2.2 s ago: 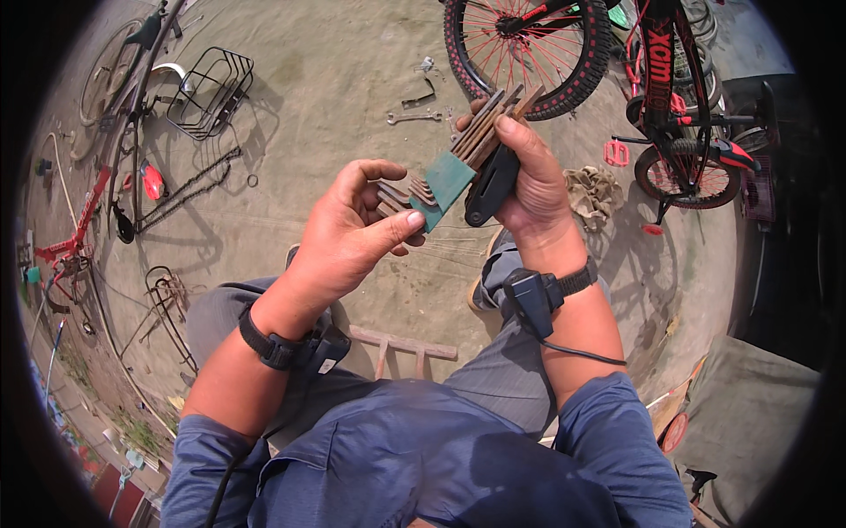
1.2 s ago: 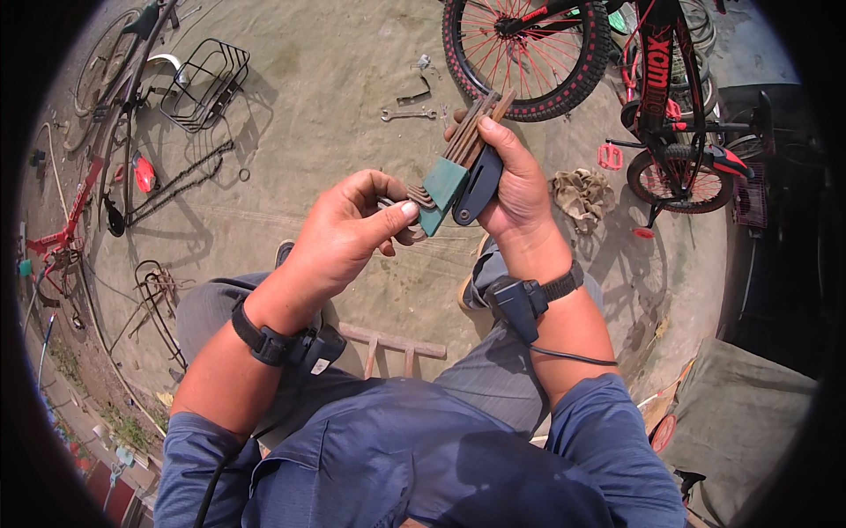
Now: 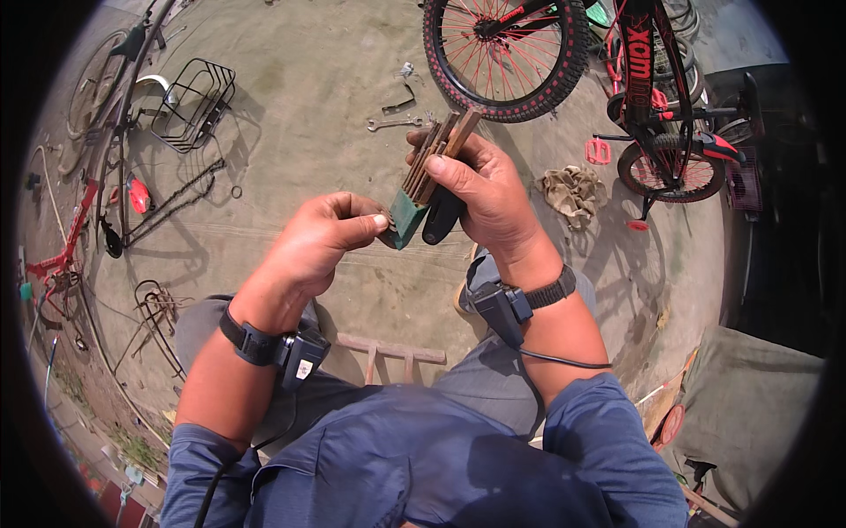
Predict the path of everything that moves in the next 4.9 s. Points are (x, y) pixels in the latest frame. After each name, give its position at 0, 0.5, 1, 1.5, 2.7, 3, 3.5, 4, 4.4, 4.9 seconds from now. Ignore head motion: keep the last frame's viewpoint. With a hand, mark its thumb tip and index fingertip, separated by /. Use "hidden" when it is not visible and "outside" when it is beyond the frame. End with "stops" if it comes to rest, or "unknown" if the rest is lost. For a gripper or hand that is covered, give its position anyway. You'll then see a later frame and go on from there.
hex key set in green holder: (415, 198) (424, 188) (436, 186) (439, 179) (460, 174) (461, 176) (467, 164) (503, 141) (492, 148) (431, 179)
single L-shaped hex key: hidden (393, 207) hidden hidden (414, 197) (412, 198) (408, 201) (371, 193) (349, 181) (367, 195)
black folding multi-tool body: (443, 211) (445, 209) (461, 205) (469, 196) (493, 186) (494, 188) (491, 181) (528, 161) (515, 166) (456, 193)
left hand: (384, 217)/(384, 217) (384, 214)/(373, 208) (406, 207)/(405, 210) (404, 208)/(396, 204) (417, 208)/(410, 211) (423, 207)/(423, 220) (409, 214)/(399, 213) (352, 219)/(342, 227) (328, 203)/(322, 198) (375, 204)/(375, 191)
right hand: (432, 159)/(417, 140) (448, 148)/(440, 136) (481, 139)/(461, 131) (493, 127)/(470, 124) (516, 119)/(492, 115) (518, 122)/(494, 115) (518, 114)/(493, 111) (567, 99)/(541, 98) (551, 100)/(529, 99) (473, 118)/(452, 121)

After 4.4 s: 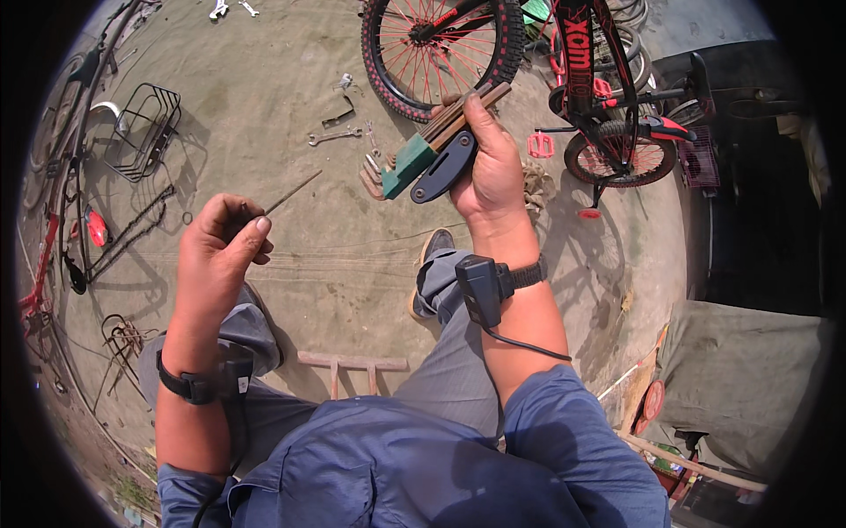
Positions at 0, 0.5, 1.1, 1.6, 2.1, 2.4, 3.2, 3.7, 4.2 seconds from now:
hex key set in green holder: (419, 152) (355, 191) (327, 187) (328, 189) (328, 189) (327, 191) (333, 210) (310, 199) (238, 247)
single L-shaped hex key: (283, 199) (296, 212) (332, 209) (333, 210) (334, 211) (336, 221) (340, 246) (358, 243) (366, 245)
black folding multi-tool body: (444, 168) (386, 201) (352, 226) (350, 227) (352, 229) (354, 234) (374, 217) (386, 221) (394, 221)
left hand: (264, 223)/(259, 219) (304, 220)/(303, 207) (325, 222)/(318, 211) (325, 218)/(321, 211) (331, 222)/(320, 217) (336, 222)/(325, 216) (311, 204)/(302, 201) (295, 218)/(306, 216) (238, 254)/(245, 259)
right hand: (476, 98)/(454, 99) (397, 125)/(378, 130) (344, 157)/(335, 163) (342, 161)/(336, 170) (341, 164)/(331, 166) (340, 164)/(335, 175) (382, 133)/(352, 147) (391, 131)/(357, 154) (396, 135)/(370, 162)

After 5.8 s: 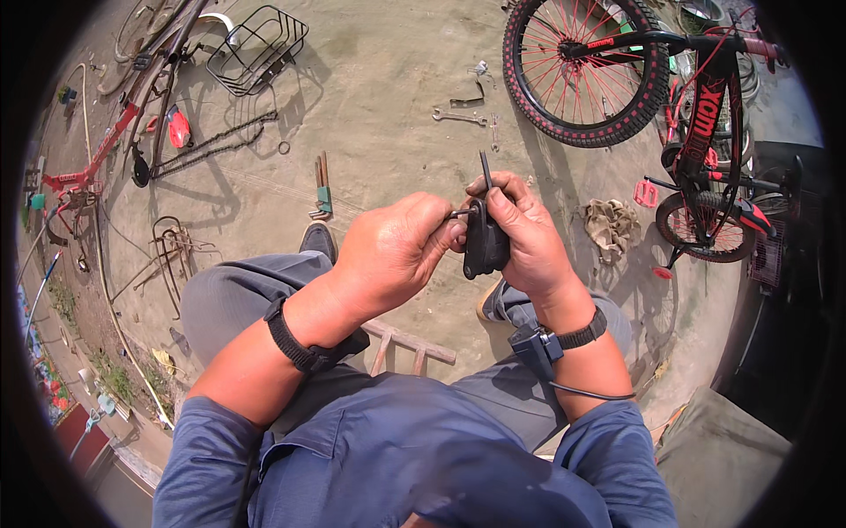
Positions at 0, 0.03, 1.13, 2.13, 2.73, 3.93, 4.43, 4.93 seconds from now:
single L-shaped hex key: (456, 214) (457, 216) (440, 283) (431, 212) (441, 182) (470, 274) (441, 222) (464, 239)
black folding multi-tool body: (485, 239) (486, 241) (487, 240) (494, 245) (500, 245) (500, 243) (489, 249) (505, 231)
bundle of multi-tool bits: (488, 186) (486, 189) (480, 219) (489, 213) (501, 207) (502, 202) (488, 212) (508, 176)
left hand: (458, 229)/(449, 224) (459, 230)/(448, 227) (445, 218)/(450, 245) (443, 227)/(440, 217) (443, 213)/(434, 172) (451, 249)/(466, 226) (430, 192)/(430, 192) (459, 240)/(460, 241)
right hand: (493, 190)/(476, 187) (492, 191)/(476, 188) (453, 248)/(470, 197) (465, 236)/(475, 194) (476, 226)/(483, 183) (480, 210)/(480, 193) (464, 220)/(463, 205) (505, 177)/(494, 177)

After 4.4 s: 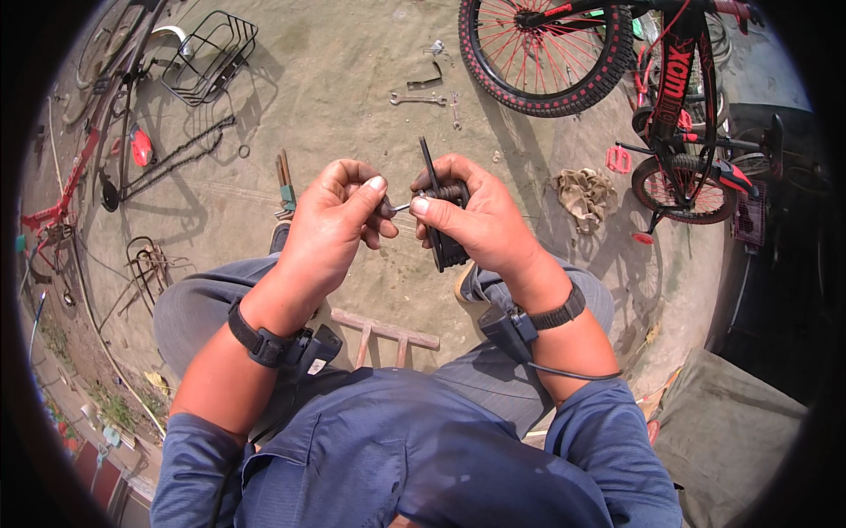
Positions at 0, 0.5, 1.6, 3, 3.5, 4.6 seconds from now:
single L-shaped hex key: (395, 209) (420, 223) (403, 222) (404, 192) (401, 243) (374, 166)
black folding multi-tool body: (447, 231) (463, 211) (459, 220) (452, 222) (450, 221) (445, 226)
bundle of multi-tool bits: (443, 193) (461, 152) (450, 157) (443, 161) (438, 171) (439, 190)
left hand: (380, 179)/(382, 178) (414, 226)/(417, 226) (405, 211)/(400, 203) (405, 198)/(400, 195) (401, 193)/(405, 196) (380, 177)/(377, 166)
right hand: (416, 203)/(416, 188) (456, 154)/(447, 155) (449, 160)/(436, 165) (439, 164)/(430, 169) (441, 167)/(427, 169) (419, 209)/(419, 180)

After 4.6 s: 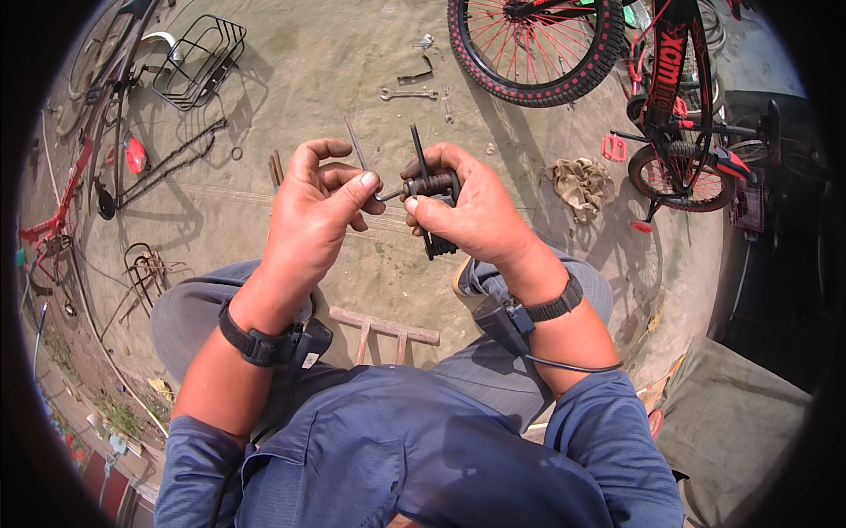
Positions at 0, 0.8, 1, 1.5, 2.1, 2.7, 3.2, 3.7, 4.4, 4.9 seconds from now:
single L-shaped hex key: (362, 162) (368, 221) (370, 189) hidden hidden hidden hidden hidden hidden hidden
bundle of multi-tool bits: (428, 183) (441, 158) (430, 166) (423, 170) stops
left hand: (367, 173)/(366, 163) (387, 185)/(386, 184) (398, 199)/(395, 182) (399, 196)/(394, 190) (398, 201)/(388, 187) (400, 202)/(389, 190) (400, 201)/(390, 186) (399, 200)/(389, 189) (400, 199)/(390, 191) (397, 197)/(389, 198)
right hand: (408, 203)/(408, 175) (434, 171)/(423, 156) (430, 172)/(415, 165) (427, 180)/(410, 170) (425, 179)/(408, 174) (425, 176)/(410, 172) (426, 177)/(408, 175) (430, 174)/(410, 173) (431, 172)/(412, 171) (436, 167)/(409, 169)

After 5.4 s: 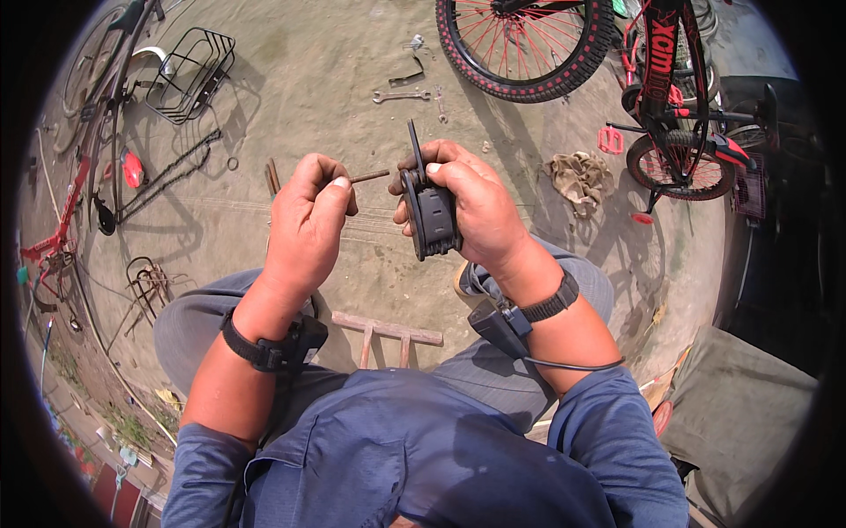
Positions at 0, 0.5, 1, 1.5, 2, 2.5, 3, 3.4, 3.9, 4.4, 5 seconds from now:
single L-shaped hex key: (364, 178) (362, 177) (360, 177) (333, 183) (366, 211) hidden hidden hidden hidden hidden hidden
black folding multi-tool body: (432, 218) (424, 220) (429, 219) (458, 197) (597, 171) (474, 204) (414, 234) (419, 233) (418, 237) (422, 247) (382, 212)
bundle of multi-tool bits: (422, 173) (411, 174) (416, 172) (455, 152) (615, 135) (486, 167) (423, 191) (426, 196) (428, 199) (440, 191) (439, 185)
left hand: (340, 181)/(344, 188) (343, 180)/(349, 186) (344, 180)/(349, 186) (322, 186)/(324, 193) (356, 215)/(354, 217) (447, 212)/(437, 214) (415, 259)/(403, 245) (416, 263)/(399, 241) (414, 268)/(399, 235) (416, 279)/(401, 244) (387, 239)/(370, 214)
right hand: (434, 166)/(407, 163) (415, 181)/(398, 168) (425, 178)/(401, 166) (465, 153)/(440, 143) (626, 142)/(606, 120) (501, 169)/(473, 153) (418, 197)/(403, 181) (437, 181)/(413, 174) (442, 178)/(415, 173) (456, 164)/(424, 164) (462, 154)/(424, 152)

